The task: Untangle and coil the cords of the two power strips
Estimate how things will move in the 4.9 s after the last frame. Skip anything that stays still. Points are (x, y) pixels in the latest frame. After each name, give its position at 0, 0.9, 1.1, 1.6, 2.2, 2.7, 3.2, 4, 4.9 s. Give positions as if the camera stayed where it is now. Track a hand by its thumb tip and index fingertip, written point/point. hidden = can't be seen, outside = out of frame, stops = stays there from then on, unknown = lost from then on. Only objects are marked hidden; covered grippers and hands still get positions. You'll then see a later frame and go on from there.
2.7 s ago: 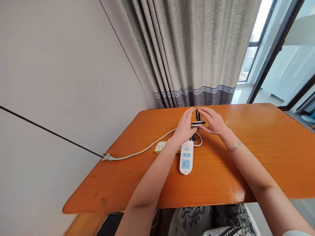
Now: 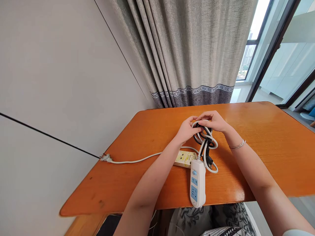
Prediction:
white and blue power strip with white cord: (197, 183) (199, 183) (200, 175) (200, 169) (199, 177) (198, 175) (196, 173) (206, 181) (206, 181)
yellowed power strip with black cord: (183, 159) (183, 158) (182, 156) (182, 154) (184, 154) (183, 156) (174, 144) (171, 140) (174, 135)
left hand: (205, 129)/(200, 121) (206, 129)/(201, 119) (203, 122)/(198, 116) (203, 120)/(196, 115) (210, 132)/(208, 126) (206, 140)/(208, 138) (185, 113)/(184, 117) (173, 105)/(175, 107) (138, 95)/(146, 106)
right hand: (197, 123)/(195, 122) (198, 122)/(196, 118) (198, 120)/(195, 117) (205, 128)/(201, 123) (213, 106)/(212, 107) (241, 94)/(242, 94) (264, 93)/(258, 91) (244, 98)/(240, 94) (220, 103)/(219, 105)

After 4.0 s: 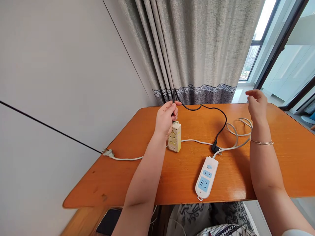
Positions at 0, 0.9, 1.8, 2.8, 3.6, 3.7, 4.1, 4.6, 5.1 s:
yellowed power strip with black cord: (174, 137) (178, 133) (173, 138) (170, 142) (177, 139) (175, 141) (177, 134) (176, 133) (194, 145)
left hand: (178, 102)/(180, 105) (146, 91)/(153, 102) (111, 95)/(121, 102) (111, 97)/(120, 104) (149, 91)/(158, 105) (150, 92)/(159, 104) (136, 98)/(144, 100) (166, 95)/(171, 105) (195, 113)/(196, 122)
right hand: (248, 98)/(244, 94) (223, 102)/(222, 104) (235, 101)/(239, 102) unknown

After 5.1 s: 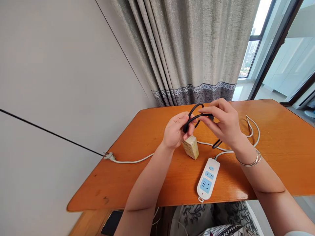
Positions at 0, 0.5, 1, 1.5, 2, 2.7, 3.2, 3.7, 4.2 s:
yellowed power strip with black cord: (190, 147) (189, 148) (187, 151) (180, 142) (178, 141) (188, 145) (187, 150) stops
left hand: (191, 113)/(193, 123) (192, 115)/(195, 125) (178, 105)/(176, 123) (124, 98)/(134, 112) (142, 95)/(151, 115) (186, 112)/(186, 127) (188, 112)/(181, 128) (194, 124)/(195, 125) (193, 115)/(192, 126)
right hand: (199, 116)/(195, 113) (201, 114)/(194, 111) (201, 112)/(192, 103) (194, 130)/(192, 121) (197, 116)/(193, 110) (190, 136)/(190, 134) (199, 118)/(192, 108) (205, 116)/(195, 112) (196, 123)/(196, 120)

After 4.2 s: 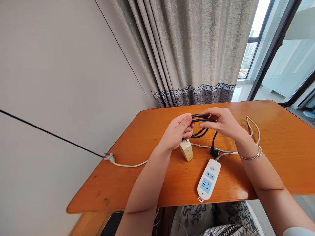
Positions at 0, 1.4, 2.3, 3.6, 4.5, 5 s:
yellowed power strip with black cord: (187, 149) (190, 151) (191, 150) (190, 150) (176, 138) (186, 149)
left hand: (194, 115)/(192, 126) (189, 107)/(192, 130) (186, 105)/(190, 127) (183, 105)/(183, 127) (125, 101)/(146, 117) (175, 111)/(178, 128)
right hand: (197, 123)/(197, 121) (198, 114)/(199, 117) (205, 107)/(196, 111) (201, 111)/(194, 109) (197, 132)/(187, 122) (193, 132)/(192, 138)

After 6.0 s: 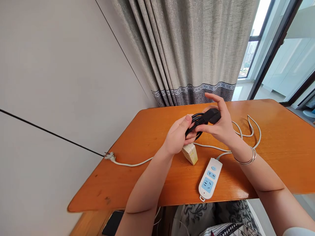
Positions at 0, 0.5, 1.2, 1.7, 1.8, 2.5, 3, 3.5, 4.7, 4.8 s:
yellowed power strip with black cord: (190, 153) (192, 153) (191, 153) (192, 155) (191, 154) (191, 154) (188, 147) (177, 136) (206, 114) (206, 113)
left hand: (196, 113)/(193, 127) (199, 119)/(200, 115) (204, 125)/(204, 116) (208, 125)/(207, 123) (207, 122)/(206, 123) (189, 104)/(188, 122) (165, 97)/(175, 111) (125, 100)/(142, 108) (189, 105)/(192, 119) (188, 105)/(191, 118)
right hand: (190, 128)/(204, 95) (194, 124)/(205, 104) (194, 123)/(213, 109) (200, 117)/(213, 108) (200, 117)/(210, 103) (198, 111)/(204, 119) (193, 118)/(191, 110) (185, 150)/(182, 138) (207, 105)/(214, 89) (206, 105)/(209, 96)

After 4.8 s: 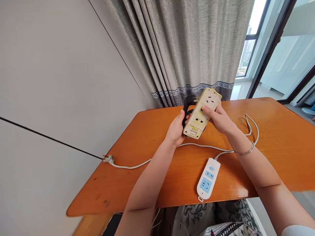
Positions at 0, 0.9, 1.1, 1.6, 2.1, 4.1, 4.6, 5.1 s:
white and blue power strip with white cord: (209, 178) (209, 178) (209, 178) (209, 178) (209, 178) (209, 178) (208, 180) (188, 154)
yellowed power strip with black cord: (202, 113) (204, 114) (203, 114) (202, 115) (229, 97) hidden (262, 114) (262, 114)
left hand: (184, 106)/(188, 119) (188, 109)/(192, 114) (188, 108)/(191, 111) (189, 109)/(193, 112) (190, 111)/(195, 110) (204, 141)/(204, 134) (222, 160)/(223, 152) (206, 129)/(206, 128)
right hand: (201, 106)/(205, 96) (200, 108)/(200, 104) (201, 108)/(200, 101) (200, 107)/(200, 103) (234, 90)/(234, 90) unknown

